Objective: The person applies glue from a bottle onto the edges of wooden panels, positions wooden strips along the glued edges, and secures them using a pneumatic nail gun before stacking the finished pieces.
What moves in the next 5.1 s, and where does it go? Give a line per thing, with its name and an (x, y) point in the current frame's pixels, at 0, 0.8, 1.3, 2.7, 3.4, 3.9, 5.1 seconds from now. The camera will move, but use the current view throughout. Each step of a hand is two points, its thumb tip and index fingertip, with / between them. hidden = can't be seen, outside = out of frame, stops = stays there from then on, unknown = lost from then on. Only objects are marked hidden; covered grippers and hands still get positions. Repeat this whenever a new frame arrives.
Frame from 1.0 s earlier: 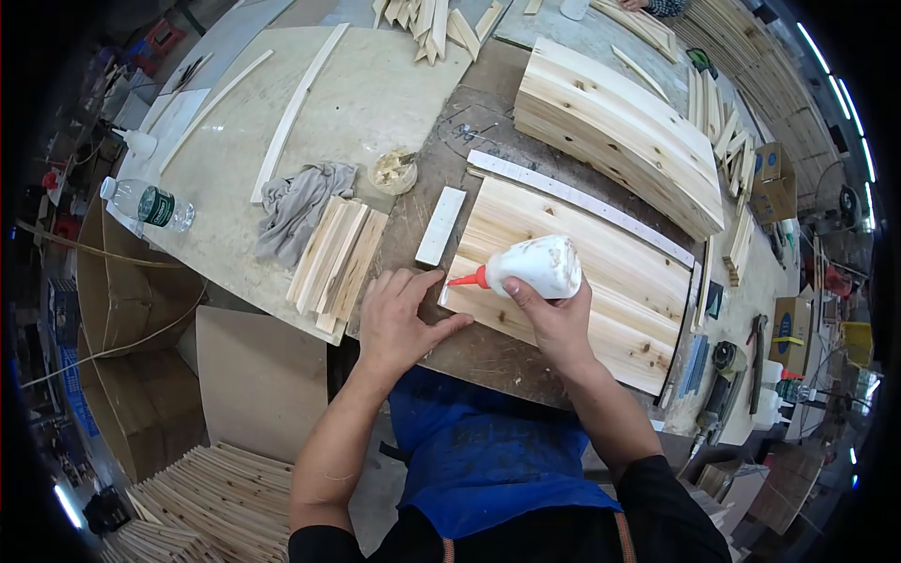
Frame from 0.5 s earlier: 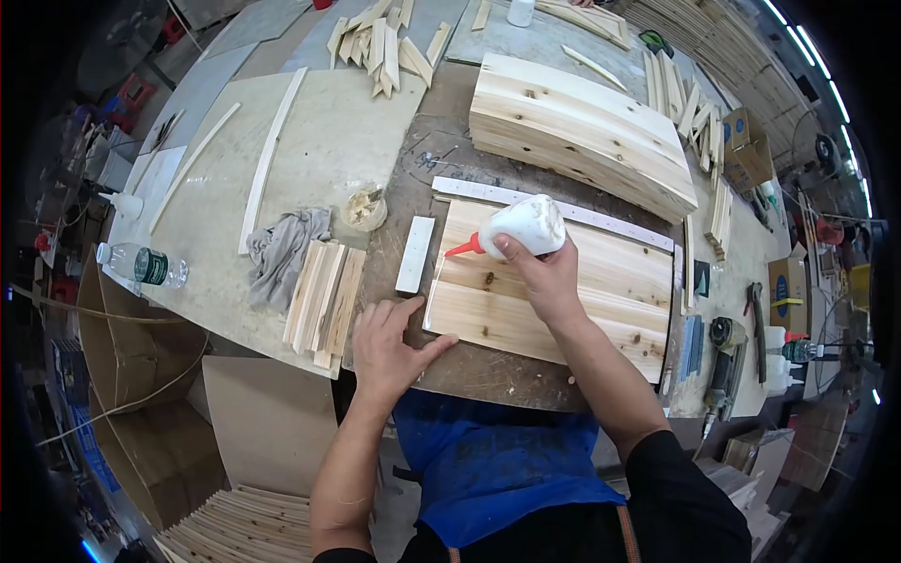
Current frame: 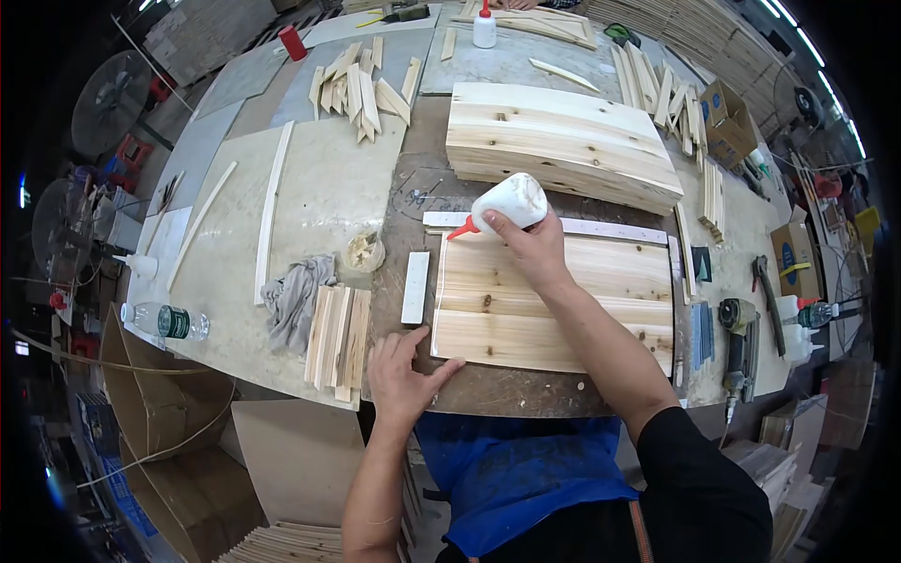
white glue bottle with red nozzle: (507, 205) (585, 214) (639, 228) (727, 323) (723, 376) (676, 361) hidden
left hand: (457, 362)/(425, 332) (458, 364)/(426, 335) (450, 363)/(426, 334) (440, 359)/(420, 330) (442, 358)/(422, 329) (450, 363)/(430, 332) (394, 536)/(383, 454)
right hand: (486, 215)/(498, 198) (569, 218)/(580, 204) (627, 230)/(634, 218) (717, 321)/(722, 312) (707, 380)/(715, 367) (655, 370)/(669, 346) (499, 318)/(498, 299)

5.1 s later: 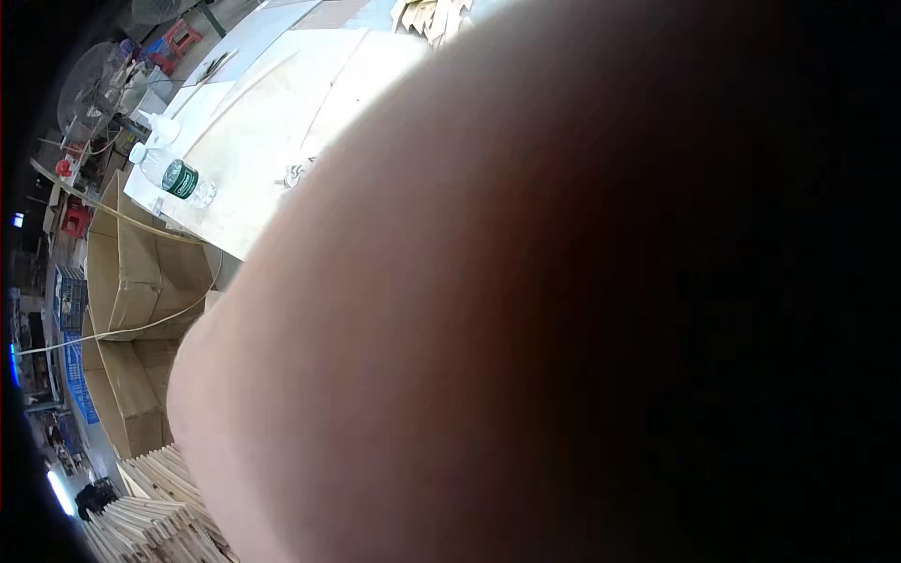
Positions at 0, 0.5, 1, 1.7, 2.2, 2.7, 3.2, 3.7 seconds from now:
long pale wooden strip: (325, 88) (325, 88) (325, 88) (325, 88) (331, 77) (269, 39) outside (491, 81)
left hand: (548, 308)/(473, 252) (713, 365)/(625, 317) (452, 316)/(440, 325) (349, 137)/(335, 133) (304, 141)/(287, 134) (251, 94)/(242, 102) (302, 67)/(309, 87) (431, 242)/(429, 243)
right hand: (541, 243)/(539, 231) (672, 258)/(633, 258) (757, 269)/(745, 256) (734, 274)/(733, 263) (739, 301)/(730, 286) (664, 358)/(655, 346) (622, 397)/(614, 400) (619, 443)/(617, 439)

